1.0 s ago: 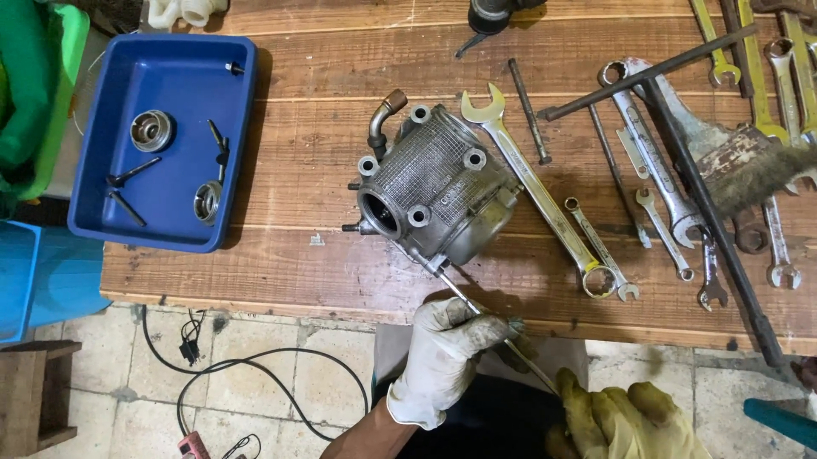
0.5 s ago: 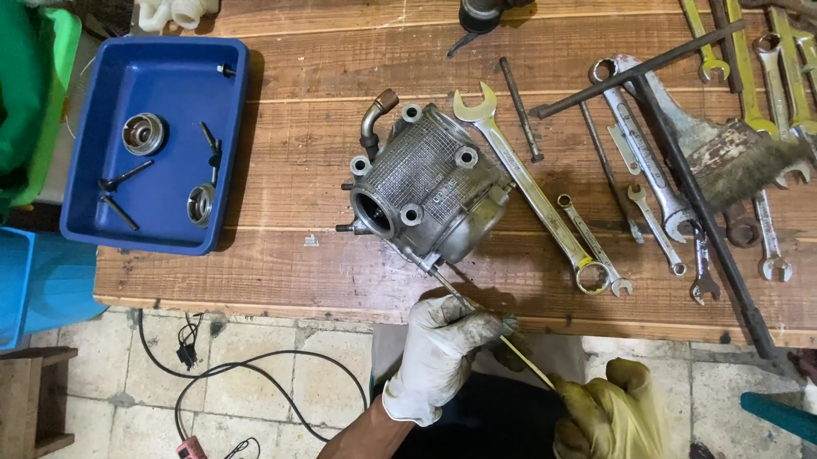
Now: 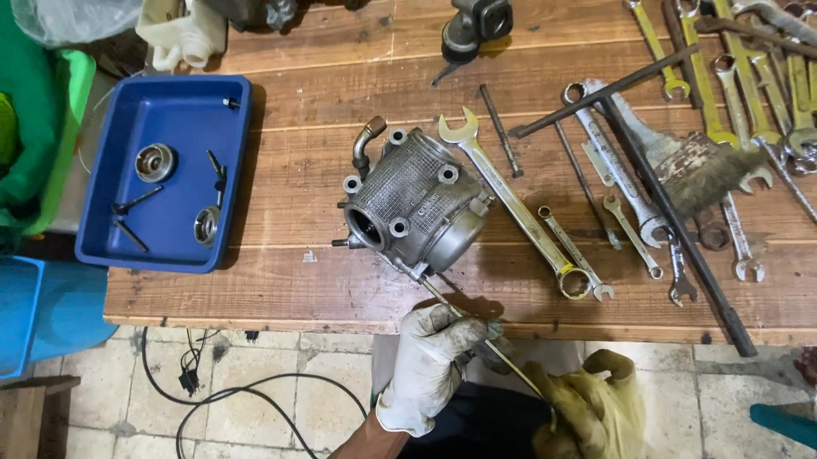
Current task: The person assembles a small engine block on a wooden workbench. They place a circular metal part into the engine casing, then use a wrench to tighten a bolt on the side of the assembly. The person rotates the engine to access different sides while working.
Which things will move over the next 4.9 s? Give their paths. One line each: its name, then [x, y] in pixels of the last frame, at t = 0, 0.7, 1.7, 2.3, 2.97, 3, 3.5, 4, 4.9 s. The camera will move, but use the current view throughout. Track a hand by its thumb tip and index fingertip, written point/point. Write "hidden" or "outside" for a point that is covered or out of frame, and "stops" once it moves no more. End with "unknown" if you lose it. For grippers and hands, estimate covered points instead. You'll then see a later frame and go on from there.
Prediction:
grey metal engine cylinder head: [416, 204] [416, 204] [422, 208] [383, 184] [370, 166] stops
thin T-handle socket wrench: [492, 347] [478, 349] [578, 380] [573, 309] [531, 218] [529, 214] [493, 136] [486, 129] [496, 107]
left hand: [487, 327]/[495, 317] [480, 343]/[506, 344] [462, 282]/[433, 202] [374, 244]/[350, 125] [324, 203]/[322, 91] [325, 202]/[323, 91] [330, 201]/[325, 91] [337, 203]/[326, 92] [323, 206]/[324, 91]
right hand: [561, 411]/[540, 363] [529, 411]/[528, 403] [587, 400]/[582, 380] [587, 327]/[567, 286] [463, 165]/[430, 142] [461, 164]/[430, 141] [452, 162]/[427, 138] [464, 152]/[436, 132] [482, 140]/[434, 143]

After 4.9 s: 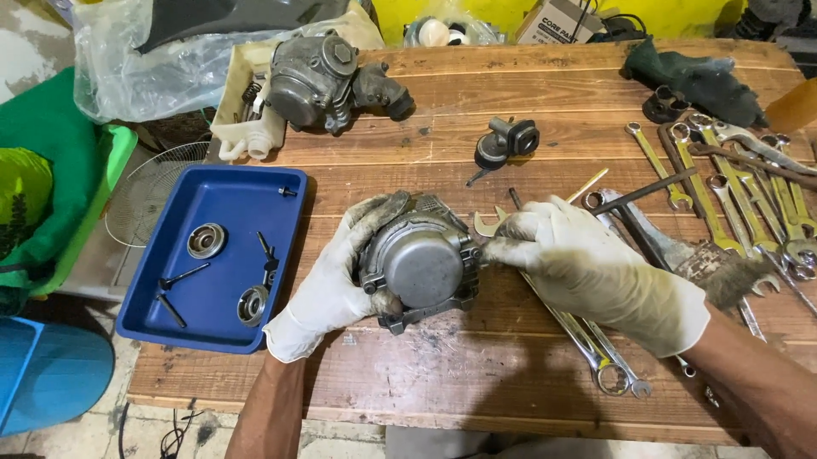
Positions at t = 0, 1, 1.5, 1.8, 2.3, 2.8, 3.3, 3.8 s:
thin T-handle socket wrench: [543, 223] [546, 202] [548, 204] [552, 231] [544, 249] [537, 269] hidden hidden
left hand: [399, 308]/[397, 204] [403, 315]/[399, 209] [408, 312]/[400, 211] [399, 312]/[399, 209] [402, 306]/[400, 207] [407, 313]/[403, 207] stops
right hand: [529, 248]/[487, 249] [552, 240]/[488, 248] [530, 238]/[489, 243] [541, 256]/[486, 244] [527, 283]/[501, 245] [509, 271]/[493, 246] [504, 268]/[495, 253] [499, 265]/[486, 246]

